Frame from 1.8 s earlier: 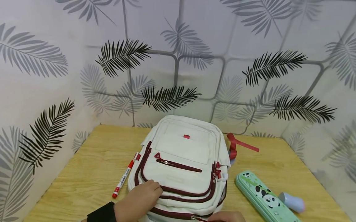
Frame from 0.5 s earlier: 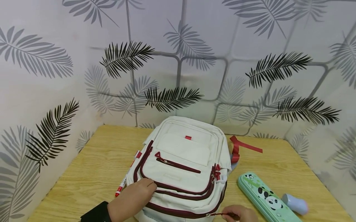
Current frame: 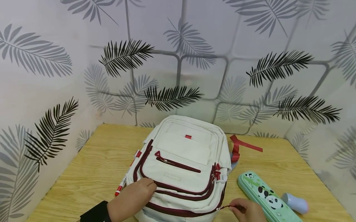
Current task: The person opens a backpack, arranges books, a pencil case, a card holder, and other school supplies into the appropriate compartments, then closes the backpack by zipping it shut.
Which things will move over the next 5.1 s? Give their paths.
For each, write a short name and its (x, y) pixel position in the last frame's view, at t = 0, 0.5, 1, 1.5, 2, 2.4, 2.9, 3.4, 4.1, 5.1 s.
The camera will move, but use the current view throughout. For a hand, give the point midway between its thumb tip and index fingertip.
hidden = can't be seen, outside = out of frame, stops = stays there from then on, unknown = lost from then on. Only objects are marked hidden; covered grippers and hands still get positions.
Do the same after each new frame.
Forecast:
right hand: (226, 200) (227, 189) (228, 182) (231, 179) (232, 170) (233, 165) (217, 166) (215, 169) (218, 167) (217, 183)

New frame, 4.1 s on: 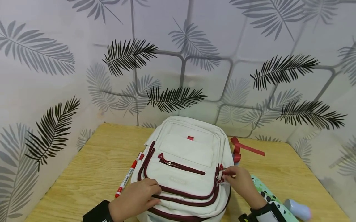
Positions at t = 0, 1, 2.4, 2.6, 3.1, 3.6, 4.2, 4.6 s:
white backpack with maroon zippers: (183, 171) (181, 171) (182, 171) (182, 171) (185, 172) (189, 174) stops
left hand: (162, 192) (156, 185) (157, 184) (157, 185) (164, 189) (173, 195) (208, 207) (205, 204)
right hand: (221, 170) (220, 187) (207, 202) (205, 202) (202, 203) (201, 201) (203, 205) (210, 200)

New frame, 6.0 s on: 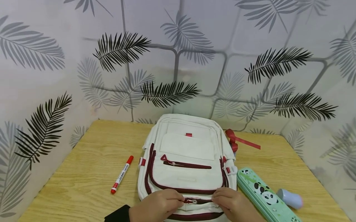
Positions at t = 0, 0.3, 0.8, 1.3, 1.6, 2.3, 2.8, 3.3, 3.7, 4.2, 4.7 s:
left hand: (183, 200) (178, 199) (168, 196) (154, 149) (149, 142) (152, 147) (146, 153) (144, 156) (157, 159) (182, 205) (179, 205)
right hand: (210, 195) (215, 194) (222, 192) (235, 181) (240, 184) (235, 184) (234, 176) (232, 170) (222, 173) (198, 195) (199, 194)

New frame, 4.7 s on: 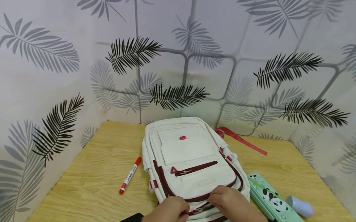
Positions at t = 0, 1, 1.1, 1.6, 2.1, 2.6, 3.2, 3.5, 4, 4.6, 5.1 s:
left hand: (187, 208) (170, 206) (170, 205) (170, 201) (164, 188) (161, 176) (156, 163) (154, 157) (154, 153) (155, 164) (162, 172)
right hand: (208, 198) (209, 191) (209, 191) (210, 186) (214, 179) (214, 172) (220, 170) (222, 169) (224, 170) (218, 189) (238, 170)

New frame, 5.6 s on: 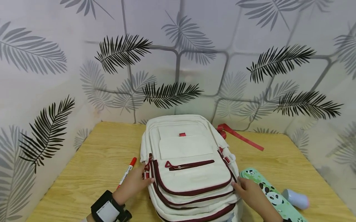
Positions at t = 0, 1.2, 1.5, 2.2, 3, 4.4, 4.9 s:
mint green panda pencil case: (271, 195) (271, 195) (271, 195) (273, 194) (275, 193) (198, 165) (197, 170)
left hand: (155, 165) (176, 185) (176, 187) (180, 191) (182, 150) (179, 137) (180, 142)
right hand: (231, 174) (254, 185) (260, 195) unknown

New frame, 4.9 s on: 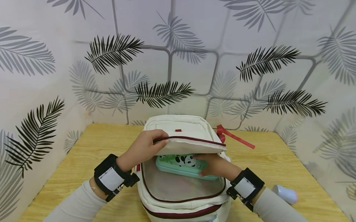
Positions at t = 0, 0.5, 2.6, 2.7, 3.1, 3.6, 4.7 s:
small lavender and pink bottle: (285, 194) (285, 194) hidden (267, 184) (236, 173) (201, 176) (184, 184)
right hand: (195, 161) (209, 165) unknown

